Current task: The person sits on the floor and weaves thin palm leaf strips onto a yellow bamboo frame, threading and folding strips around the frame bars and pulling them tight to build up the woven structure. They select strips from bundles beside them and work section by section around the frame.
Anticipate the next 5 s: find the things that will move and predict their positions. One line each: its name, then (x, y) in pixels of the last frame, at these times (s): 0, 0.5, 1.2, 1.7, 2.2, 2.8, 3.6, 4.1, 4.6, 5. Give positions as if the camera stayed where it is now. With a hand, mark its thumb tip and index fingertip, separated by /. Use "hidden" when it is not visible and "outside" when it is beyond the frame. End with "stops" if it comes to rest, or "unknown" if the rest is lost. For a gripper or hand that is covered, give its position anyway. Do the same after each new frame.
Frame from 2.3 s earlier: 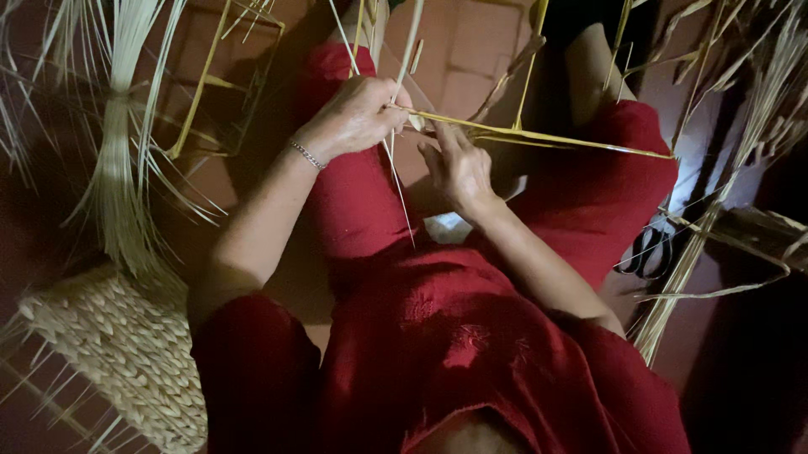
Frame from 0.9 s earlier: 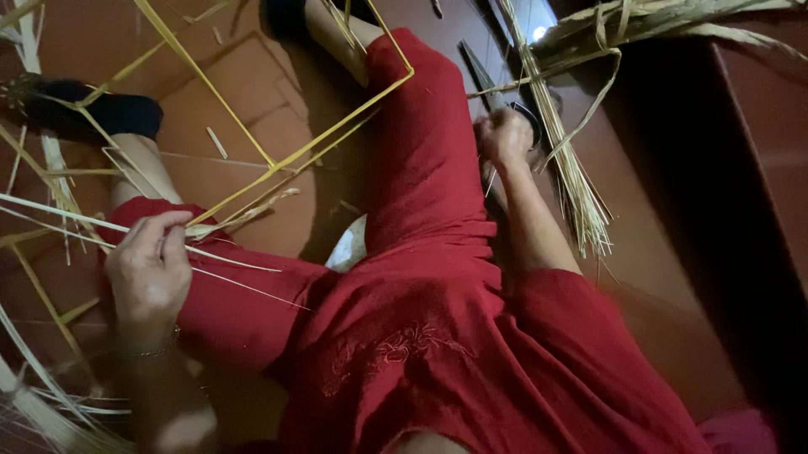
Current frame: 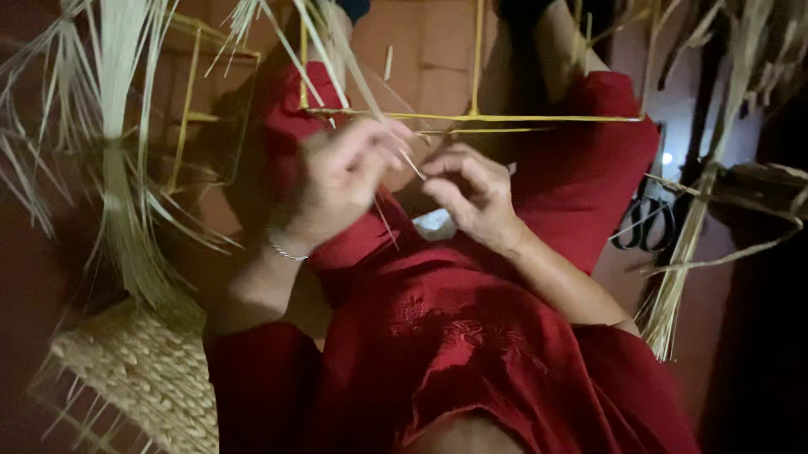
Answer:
yellow rectangular frame: (475, 95) (480, 84) (470, 86) (488, 99) (476, 97) (475, 91) (477, 90) (478, 86) (483, 64) (490, 89)
wide tan leaf strip: (423, 136) (385, 120) (396, 114) (430, 122) (386, 76) (399, 50) (374, 127) (389, 138) (476, 110) (507, 68)
thin pale strip: (360, 82) (334, 57) (366, 69) (373, 96) (375, 98) (371, 70) (352, 62) (370, 58) (384, 59) (393, 52)
left hand: (385, 137)/(396, 130) (274, 17)/(287, 13) (372, 74)/(369, 85) (372, 101)/(374, 77) (376, 103)/(380, 96) (381, 104)/(382, 104) (371, 96)/(379, 94) (378, 93)/(389, 93) (386, 116)/(393, 90) (387, 112)/(391, 90)
right hand: (434, 179)/(435, 172) (401, 144)/(403, 129) (422, 126)/(421, 129) (431, 59)/(408, 61) (409, 124)/(401, 135) (393, 135)/(393, 134) (378, 148)/(380, 139) (397, 151)/(401, 152) (428, 104)/(433, 94) (415, 78)/(429, 66)

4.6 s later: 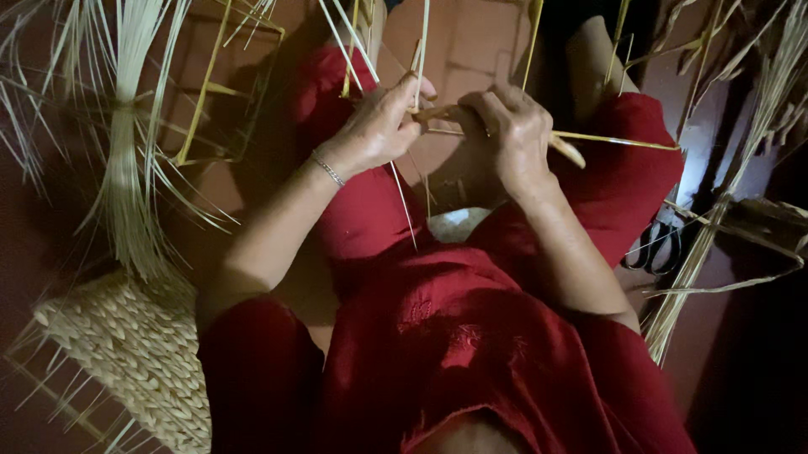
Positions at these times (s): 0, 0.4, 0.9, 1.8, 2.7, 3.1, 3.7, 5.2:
yellow rectangular frame: (526, 81) (527, 105) (515, 105) (522, 88) (510, 114) (483, 115) (470, 93) (561, 77)
wide tan leaf strip: (518, 126) (547, 86) (490, 76) (473, 73) (433, 146) (426, 182) (416, 170) (478, 114)
thin pale strip: (420, 61) (430, 55) (427, 62) (417, 61) (400, 81) (394, 105) (384, 106) (494, 152)
left hand: (414, 118)/(426, 93) (414, 113)/(422, 92) (414, 115)/(425, 116) (417, 116)/(423, 105) (390, 100)/(391, 87) (399, 136)/(412, 127) (386, 130)/(398, 125) (276, 81)/(266, 43)
right hand: (460, 112)/(468, 102) (448, 83)/(463, 73) (441, 152)/(448, 130) (496, 85)/(481, 64) (441, 173)/(453, 171) (537, 216)/(542, 215) (649, 239)/(651, 244) (479, 130)/(477, 125)

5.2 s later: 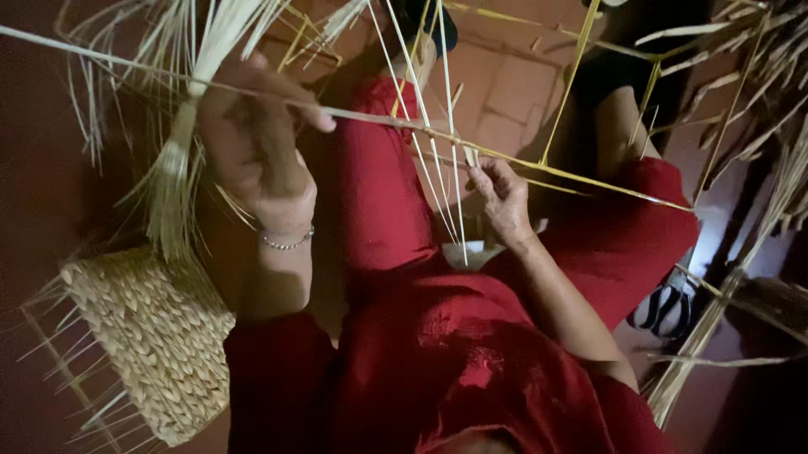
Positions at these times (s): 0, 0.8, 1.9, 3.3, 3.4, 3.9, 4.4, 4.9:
yellow rectangular frame: (552, 136) (542, 160) (528, 181) (528, 171) (528, 170) (528, 170) (532, 162) (531, 172)
wide tan leaf strip: (472, 158) (473, 179) (464, 151) (458, 183) (458, 183) (467, 176) (481, 176) (485, 169)
thin pale strip: (240, 91) (470, 116) (453, 156) (447, 128) (443, 124) (461, 127) (485, 125) (483, 128)
left hand: (267, 97)/(259, 65) (469, 130)/(468, 124) (456, 161)/(459, 150) (437, 167)/(461, 152) (439, 165)/(465, 151) (448, 173)/(473, 151) (441, 167)/(468, 148) (460, 170)/(460, 164)
right hand: (472, 172)/(471, 168) (489, 200)/(485, 206) (462, 205)/(463, 190) (461, 193)/(463, 196) (463, 193)/(467, 195) (468, 186)/(477, 185) (487, 174)/(494, 172) (497, 154)/(513, 143)

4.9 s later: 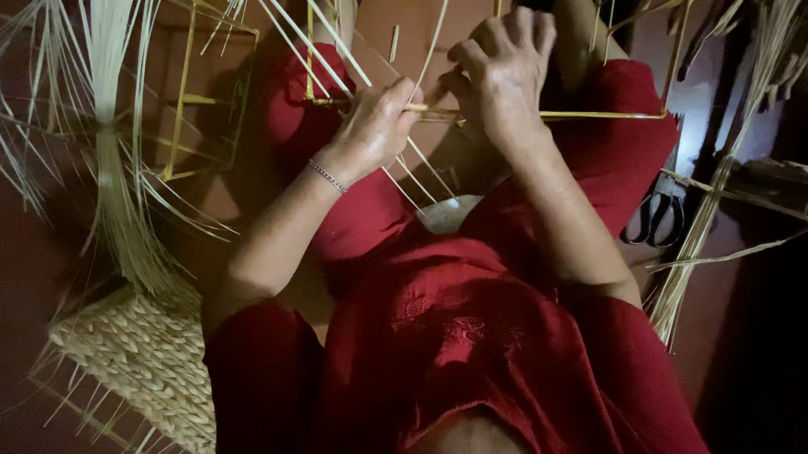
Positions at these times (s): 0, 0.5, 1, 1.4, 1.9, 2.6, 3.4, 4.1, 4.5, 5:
yellow rectangular frame: (492, 88) (485, 88) (491, 70) (491, 85) (480, 95) (464, 99) (436, 84) (410, 77) stops
wide tan leaf strip: (442, 98) (428, 117) (445, 98) (442, 114) (427, 128) (430, 190) (405, 174) (381, 168) stops
thin pale strip: (429, 53) (409, 56) (406, 53) (428, 51) (386, 59) (311, 83) hidden hidden hidden hidden
thin curved pale strip: hidden hidden hidden hidden hidden hidden hidden hidden (641, 243) (639, 267)
left hand: (417, 108)/(415, 101) (415, 116)/(416, 110) (412, 105)/(415, 81) (419, 110)/(424, 112) (389, 103)/(389, 76) (351, 116)/(356, 110) (322, 110)/(333, 105) (299, 96)/(313, 94) stops
right hand: (451, 78)/(463, 61) (432, 144)/(445, 119) (457, 90)/(461, 87) (461, 72)/(473, 55) (435, 150)/(433, 136) (548, 198)/(552, 195) (641, 255)/(645, 255) (711, 376)/(724, 366) (623, 271)/(627, 270) (633, 294)/(634, 290)

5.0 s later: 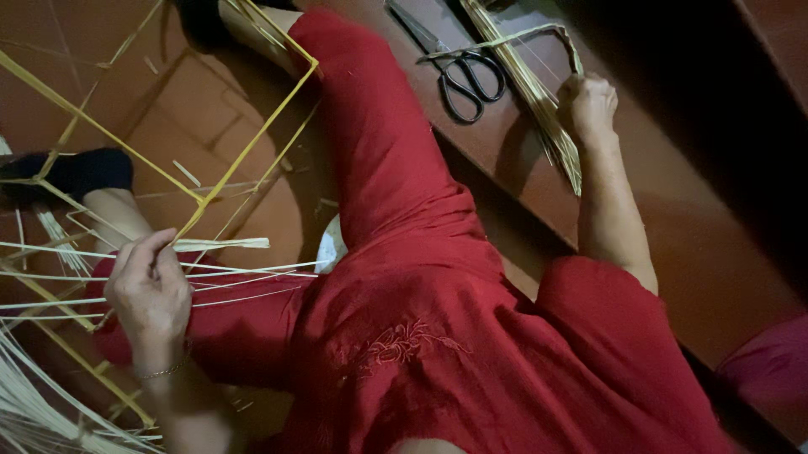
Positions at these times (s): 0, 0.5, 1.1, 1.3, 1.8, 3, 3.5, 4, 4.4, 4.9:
yellow rectangular frame: (164, 172) (164, 172) (169, 173) (171, 169) (174, 158) (223, 75) stops
wide tan leaf strip: (223, 245) (224, 243) (227, 243) (228, 239) (232, 232) (182, 145) (182, 145) (182, 145) (196, 120) (189, 143)
thin curved pale strip: (545, 66) (605, 94) (573, 0) stops
thin pale strip: hidden hidden hidden hidden hidden (308, 164) (193, 186) (169, 212) (68, 284) (188, 109)
left hand: (163, 246)/(172, 236) (165, 246)/(172, 237) (169, 244)/(175, 233) (174, 241)/(181, 232) (181, 236)/(185, 226) (378, 174)/(361, 138) (251, 157)/(240, 136) (214, 188)/(202, 176) (49, 300)/(41, 278) (196, 114)/(194, 102)
right hand: (566, 87)/(564, 84) (558, 67)/(563, 58) (552, 95)/(563, 94) (562, 102)/(564, 95) (592, 117)/(589, 118) (431, 190)/(424, 183) (390, 153)/(377, 154) (352, 140)/(346, 145) (304, 144)/(272, 96) (309, 150)/(317, 141)

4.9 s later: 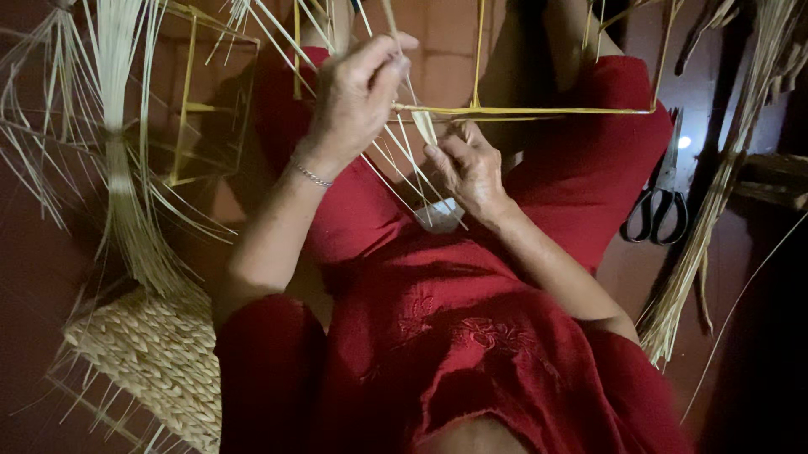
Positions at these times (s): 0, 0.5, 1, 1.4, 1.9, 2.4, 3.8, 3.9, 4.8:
wide tan leaf strip: (425, 129) (430, 127) (430, 105) (430, 100) (436, 68) (447, 62) (428, 59) (430, 59) (433, 136)
thin pale strip: (399, 48) (414, 61) (410, 61) (408, 75) (384, 70) (391, 65) (407, 71) stops
left hand: (400, 57)/(409, 49) (417, 83)/(420, 92) (413, 87)/(413, 90) (424, 101)/(417, 97) (418, 102)/(424, 72) (423, 95)/(420, 92) (422, 87)/(415, 80) (420, 88)/(415, 86) (413, 107)/(417, 101)
right hand: (428, 149)/(438, 149) (445, 143)/(445, 127) (446, 92)/(444, 81) (458, 81)/(465, 57) (442, 97)/(440, 82) (435, 97)/(439, 99) (468, 139)/(468, 121) (445, 157)/(445, 126) (428, 132)/(428, 123)

